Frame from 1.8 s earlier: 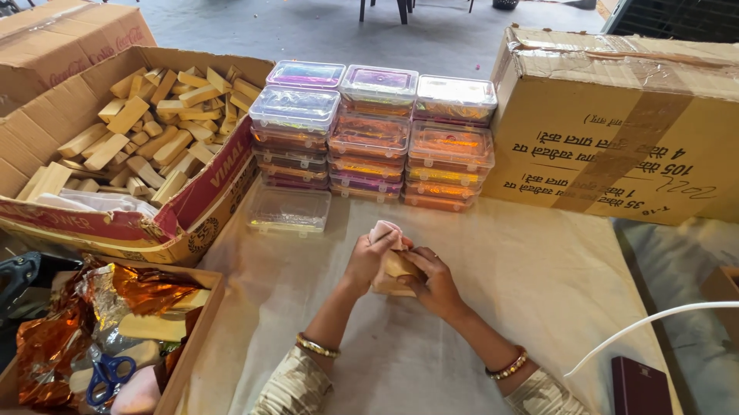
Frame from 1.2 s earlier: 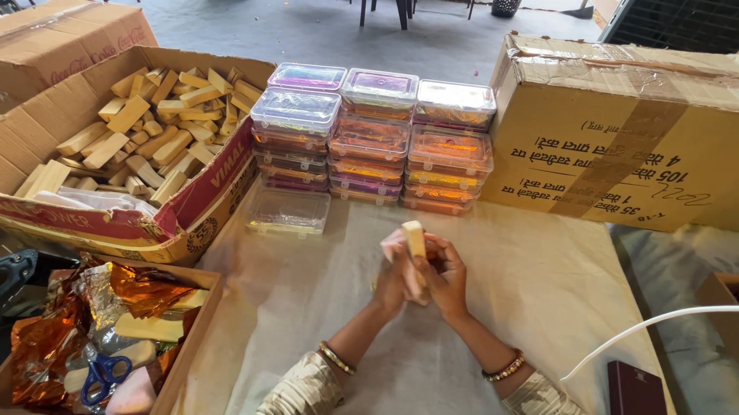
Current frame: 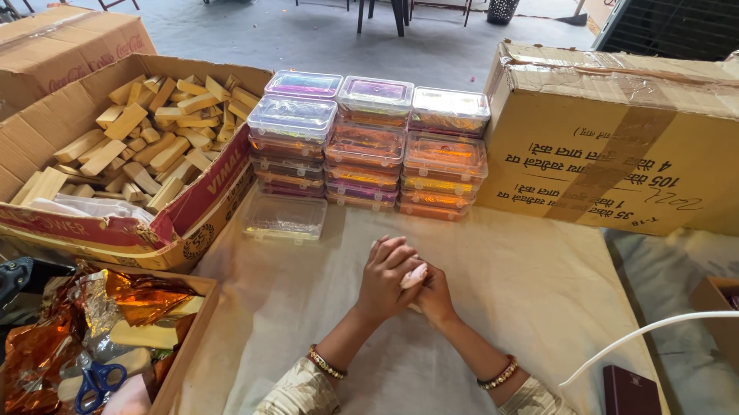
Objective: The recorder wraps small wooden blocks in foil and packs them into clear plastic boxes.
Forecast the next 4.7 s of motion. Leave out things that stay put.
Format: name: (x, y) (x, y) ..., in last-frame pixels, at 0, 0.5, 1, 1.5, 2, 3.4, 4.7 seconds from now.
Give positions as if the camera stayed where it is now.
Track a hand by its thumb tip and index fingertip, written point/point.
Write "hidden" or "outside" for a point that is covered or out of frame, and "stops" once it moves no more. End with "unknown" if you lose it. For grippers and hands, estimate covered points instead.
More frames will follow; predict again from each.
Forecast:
pink cloth: (413, 276) (397, 254) (383, 242) (394, 244) (388, 252) (418, 270) (340, 251)
small wooden block: (403, 270) (419, 254) (413, 264) (414, 250) (404, 249) (431, 242) (407, 263)
small wooden block: (408, 303) (408, 303) (408, 303) (408, 303) (408, 303) (408, 303) (391, 276)
left hand: (422, 274)/(420, 258) (398, 248)/(408, 241) (384, 240)/(404, 234) (401, 254)/(401, 229) (406, 257)/(392, 229) (428, 272)/(423, 252) (396, 256)/(402, 244)
right hand: (403, 278)/(402, 273) (412, 270)/(429, 235) (416, 276)/(420, 258) (418, 270)/(422, 246) (413, 272)/(412, 252) (431, 250)/(436, 237) (419, 272)/(411, 246)

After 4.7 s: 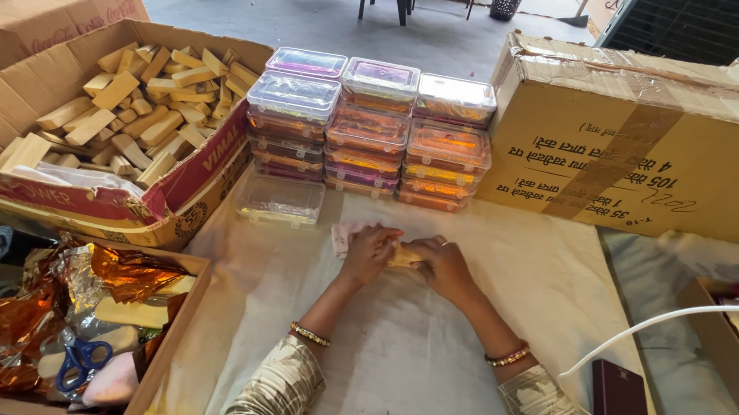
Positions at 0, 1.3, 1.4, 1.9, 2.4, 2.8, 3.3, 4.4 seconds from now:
small wooden block: (404, 252) (418, 252) (418, 252) (413, 246) (419, 238) (412, 243) (409, 243) (406, 241)
small wooden block: (403, 263) (418, 264) (418, 264) (411, 257) (416, 249) (410, 252) stops
left hand: (393, 245)/(399, 234) (398, 268)/(401, 243) (398, 267)/(400, 243) (394, 259)/(396, 235) (389, 253)/(386, 230) (388, 252)/(399, 229) (387, 249)/(396, 227) (383, 249)/(390, 227)
right hand: (416, 262)/(410, 236) (429, 274)/(424, 247) (430, 274)/(424, 248) (429, 265)/(421, 241) (434, 257)/(431, 233) (426, 262)/(421, 236) stops

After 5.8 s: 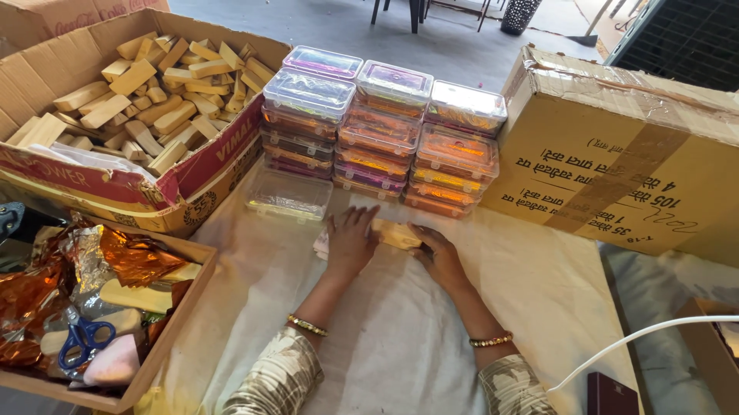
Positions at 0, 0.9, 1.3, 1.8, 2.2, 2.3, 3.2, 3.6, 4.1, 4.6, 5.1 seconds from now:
pink cloth: (324, 243) (357, 252) (311, 272) (295, 271) stops
left hand: (377, 236)/(376, 210) (338, 264)/(348, 247) (309, 298)/(306, 273) (382, 231)/(378, 218) (381, 239)/(377, 222) (382, 238)/(377, 222) (384, 240)/(378, 225) (385, 240)/(379, 225) (383, 240)/(383, 222) stops

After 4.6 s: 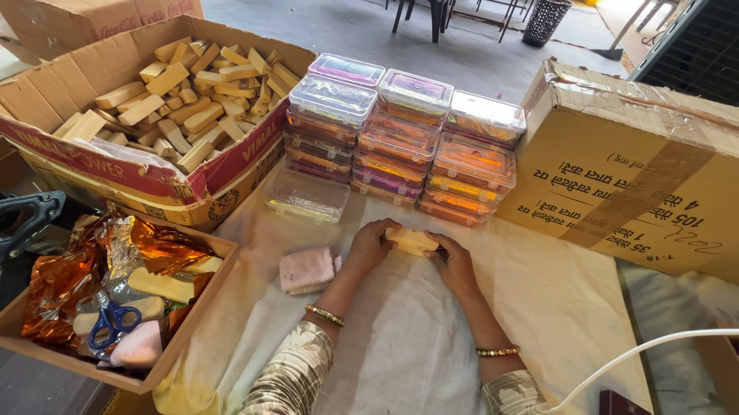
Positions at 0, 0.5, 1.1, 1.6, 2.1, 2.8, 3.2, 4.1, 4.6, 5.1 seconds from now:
orange and silver foil sheet: (165, 248) (165, 248) (165, 248) (165, 248) (165, 248) (170, 257) (177, 251) (182, 254) (196, 245) (297, 192)
left hand: (396, 245)/(398, 226) (395, 244)/(398, 225) (391, 241)/(398, 222) (391, 243)/(398, 222) (300, 292)/(301, 251) (152, 255)/(170, 233) (159, 254)/(173, 243) (163, 268)/(177, 241) (160, 271)/(176, 256) (221, 237)/(218, 213)
right hand: (425, 253)/(427, 231) (424, 255)/(427, 231) (423, 252)/(427, 227) (424, 250)/(427, 227) (419, 249)/(431, 216) (292, 285)/(280, 266) (197, 251)/(190, 233) (197, 239)/(197, 232) (216, 222)/(217, 220) (359, 184)/(361, 188)

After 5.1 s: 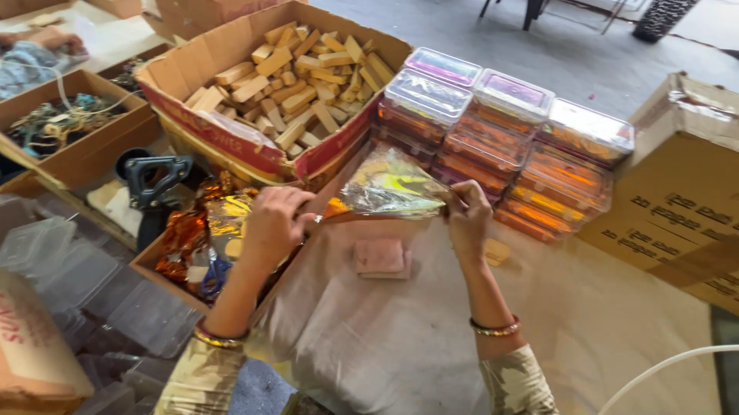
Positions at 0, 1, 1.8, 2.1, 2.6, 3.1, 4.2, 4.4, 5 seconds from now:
small wooden block: (497, 249) (503, 249) (469, 241) (457, 244) (468, 251) (468, 250) (461, 257) stops
small wooden block: (494, 258) (500, 258) (466, 249) (455, 252) (465, 258) (464, 257) (459, 266) stops
orange and silver foil sheet: (387, 190) (455, 241) (464, 227) (461, 230) (459, 234) (455, 234) (458, 241) (460, 237) (470, 240)
left hand: (315, 222)/(315, 199) (439, 321)/(457, 275) (464, 317)/(472, 270) (453, 315)/(464, 273) (463, 264)/(462, 246) (468, 270)/(461, 241) (443, 261)/(458, 244) stops
right hand: (446, 191)/(448, 195) (504, 262)/(513, 238) (483, 259)/(489, 230) (477, 265)/(475, 235) (483, 300)/(476, 275) (494, 285)/(491, 281) (474, 252)/(471, 235) (482, 242)/(480, 235) (484, 251)/(482, 237)

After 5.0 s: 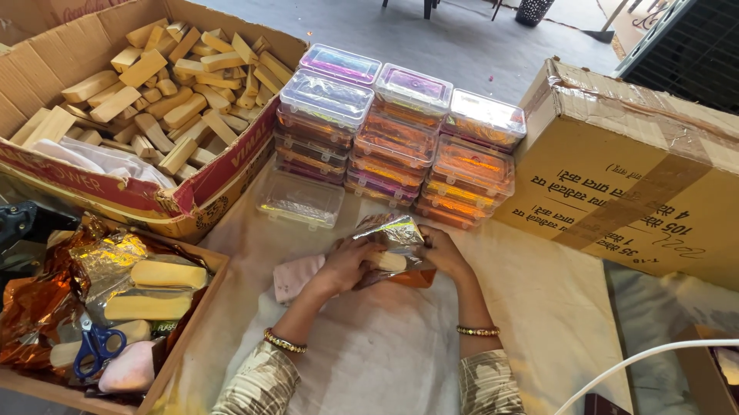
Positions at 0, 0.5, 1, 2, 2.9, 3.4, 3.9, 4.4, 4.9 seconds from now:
small wooden block: (388, 261) (389, 259) (392, 264) (387, 276) hidden hidden hidden hidden hidden
orange and silver foil sheet: (395, 240) (383, 238) (384, 243) (380, 249) (383, 252) (384, 256) stops
left hand: (371, 267)/(383, 248) (369, 257)/(376, 226) (366, 243)/(370, 227) (361, 288)/(361, 275) (362, 272)/(358, 267) (363, 274)/(358, 270) (365, 276)/(359, 271) (364, 276)/(362, 269) (361, 279)/(370, 277)
right hand: (410, 248)/(406, 233) (394, 268)/(387, 247) (393, 279)/(387, 255) (401, 307)/(402, 274) (410, 282)/(410, 279) (409, 280)/(410, 280) (410, 278)/(411, 280) (409, 280)/(412, 279) (389, 307)/(398, 290)

